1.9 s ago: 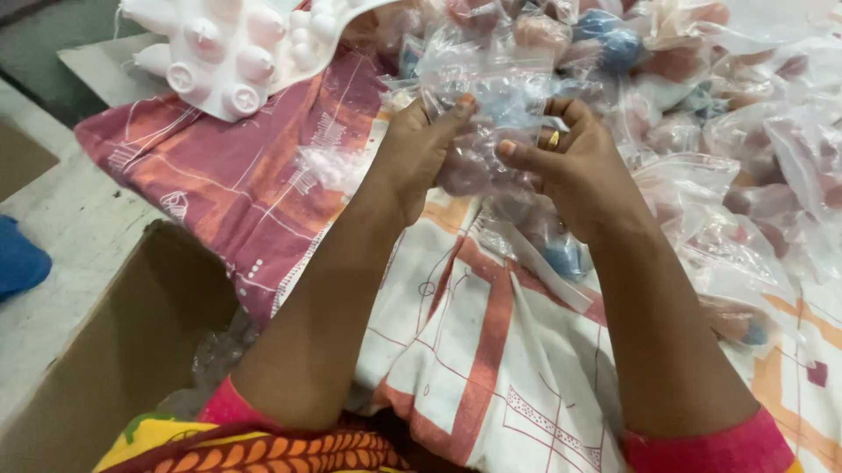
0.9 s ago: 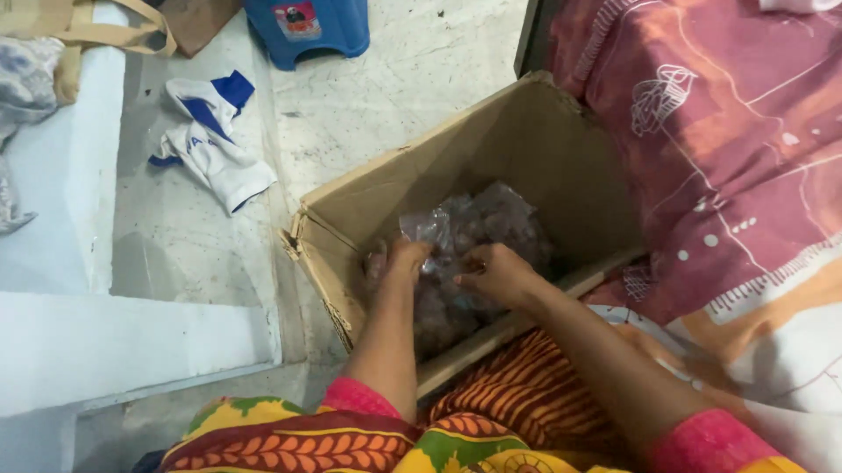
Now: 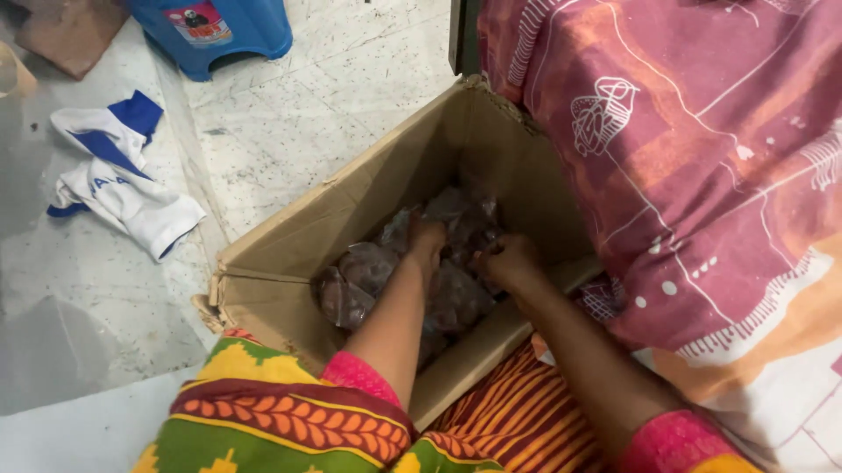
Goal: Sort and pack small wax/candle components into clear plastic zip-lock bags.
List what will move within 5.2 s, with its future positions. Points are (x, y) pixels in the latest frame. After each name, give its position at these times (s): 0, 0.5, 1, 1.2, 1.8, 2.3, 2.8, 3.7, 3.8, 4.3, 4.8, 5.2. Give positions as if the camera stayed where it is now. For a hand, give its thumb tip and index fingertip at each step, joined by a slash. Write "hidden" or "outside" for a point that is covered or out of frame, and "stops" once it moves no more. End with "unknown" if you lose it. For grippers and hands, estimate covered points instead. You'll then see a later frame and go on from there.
left hand: (448, 223)/(433, 205) (659, 118)/(654, 109) outside outside outside outside outside outside outside outside outside outside
right hand: (473, 255)/(481, 264) (594, 177)/(594, 157) outside outside outside outside outside outside outside outside outside outside

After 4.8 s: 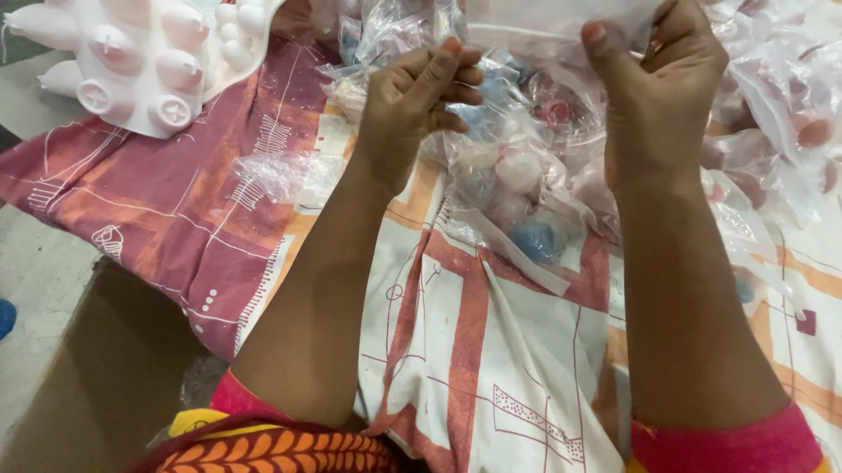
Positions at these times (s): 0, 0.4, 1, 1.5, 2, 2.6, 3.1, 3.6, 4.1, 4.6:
zip bag of pink wax pieces: (553, 24) (447, 100) (35, 221) (145, 344) hidden hidden hidden hidden hidden hidden
zip bag of cream, red and grey wax pieces: (497, 171) (497, 171) (497, 171) hidden hidden hidden hidden (469, 109) (443, 104) (437, 124)
left hand: (450, 54)/(471, 54) (445, 84)/(450, 80) (122, 182)/(133, 152) (174, 317)/(188, 315) (262, 292)/(265, 296) (192, 300)/(194, 291) (272, 185)/(270, 143) (464, 91)/(439, 86) (406, 44)/(405, 44) (415, 65)/(416, 65)
right hand: (587, 29)/(608, 47) (506, 142)/(486, 129) (156, 192)/(146, 125) (160, 335)/(152, 289) (192, 315)/(185, 294) (189, 294)/(181, 287) (306, 144)/(286, 124) (505, 99)/(512, 84) (491, 40)/(498, 39) (480, 69)/(489, 70)

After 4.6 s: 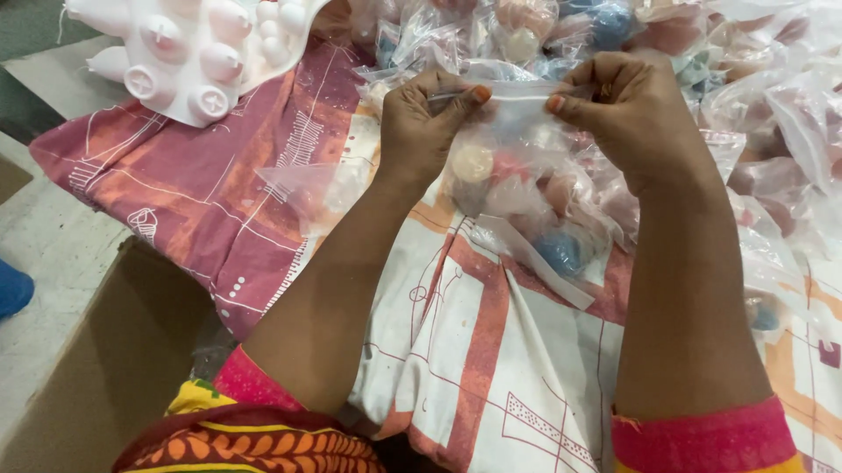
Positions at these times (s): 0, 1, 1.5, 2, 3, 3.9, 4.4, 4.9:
zip bag of cream, red and grey wax pieces: (500, 155) (508, 160) (504, 158) (506, 157) (510, 155) (523, 120) (509, 114) (487, 128)
left hand: (481, 93)/(479, 92) (486, 103)/(493, 96) (488, 101)/(497, 96) (484, 98)/(486, 100) (477, 96)/(479, 95) (492, 116)/(486, 135) (473, 89)/(461, 114) (432, 77)/(438, 93)
right hand: (547, 102)/(556, 103) (523, 100)/(526, 91) (521, 102)/(526, 94) (522, 110)/(534, 101) (551, 104)/(574, 108) (568, 76)/(570, 89) (547, 87)/(575, 84) (550, 89)/(572, 87)

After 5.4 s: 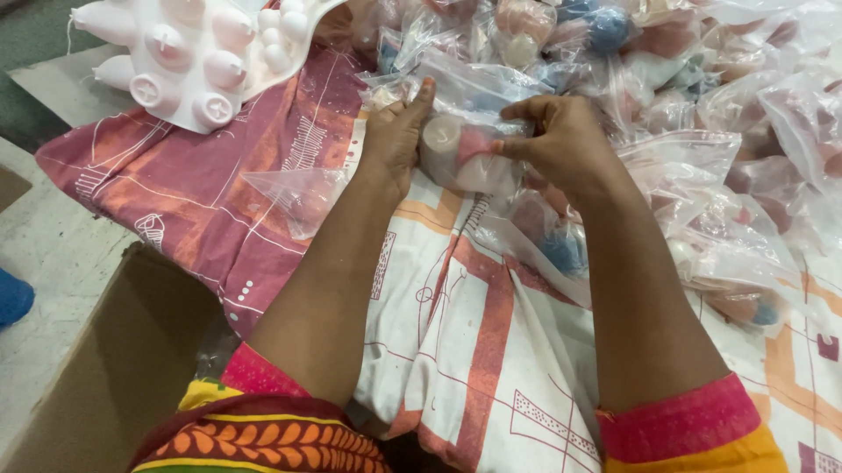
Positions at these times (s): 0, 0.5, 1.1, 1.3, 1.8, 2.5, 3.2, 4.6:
zip bag of cream, red and grey wax pieces: (471, 131) (471, 130) (479, 138) (502, 124) (502, 113) (497, 99) (508, 100) (499, 98)
left hand: (422, 80)/(432, 101) (441, 83)/(434, 112) (429, 104)/(432, 106) (433, 71)/(445, 73) (495, 128)/(446, 46) (481, 111)/(463, 87) (480, 90)/(478, 88) (471, 76)/(469, 80)
right hand: (492, 146)/(500, 119) (506, 123)/(509, 125) (511, 86)/(516, 101) (557, 69)/(554, 86) (537, 82)/(548, 73) (518, 111)/(534, 85) (535, 87)/(534, 93) (511, 111)/(527, 86)

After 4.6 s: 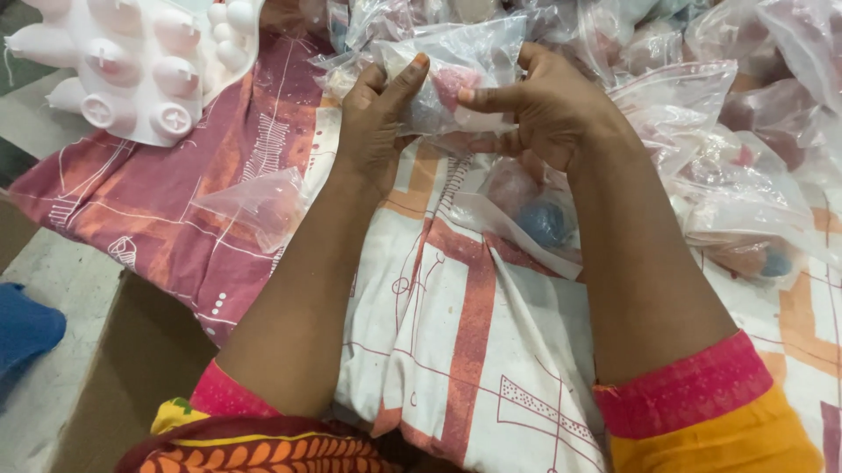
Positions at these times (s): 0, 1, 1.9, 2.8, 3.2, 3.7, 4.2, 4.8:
zip bag of cream, red and grey wax pieces: (450, 81) (437, 85) (86, 378) (319, 337) hidden hidden hidden hidden
zip bag of pink wax pieces and one blue ball: (526, 210) (526, 210) (526, 210) (526, 210) (526, 210) (526, 210) (474, 210) (416, 163)
left hand: (415, 65)/(418, 68) (417, 76)/(412, 71) (61, 379)/(59, 352) (310, 354)/(290, 322) (183, 340)/(177, 333) (226, 276)/(219, 221) (458, 221)/(455, 169) (389, 118)/(379, 145)
right hand: (462, 94)/(479, 63) (454, 96)/(472, 72) (106, 383)/(123, 351) (330, 317)/(330, 296) (187, 356)/(178, 341) (367, 173)/(375, 158) (490, 220)/(499, 214) (432, 205)/(460, 168)

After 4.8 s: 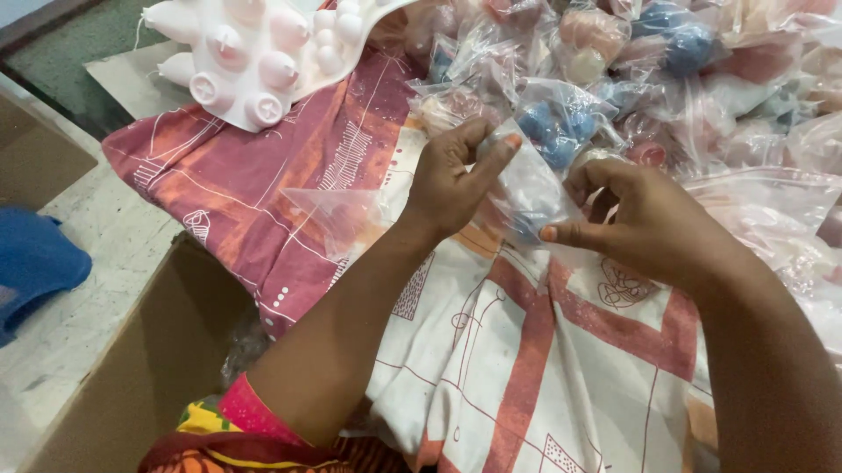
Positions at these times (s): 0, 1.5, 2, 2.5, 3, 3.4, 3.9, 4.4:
zip bag of pink wax pieces and one blue ball: (529, 194) (517, 198) (402, 239) (193, 318) (303, 302) (311, 301) hidden hidden
left hand: (518, 149)/(497, 170) (508, 151)/(510, 160) (370, 288)/(313, 109) (204, 325)/(181, 273) (300, 304)/(283, 285) (298, 336)/(295, 318) (232, 274)/(228, 260) (52, 191)/(45, 127)
right hand: (538, 237)/(566, 207) (529, 236)/(528, 160) (437, 271)/(437, 209) (186, 352)/(185, 287) (292, 303)/(306, 292) (318, 332)/(316, 320) (251, 323)/(255, 315) (16, 455)/(58, 420)

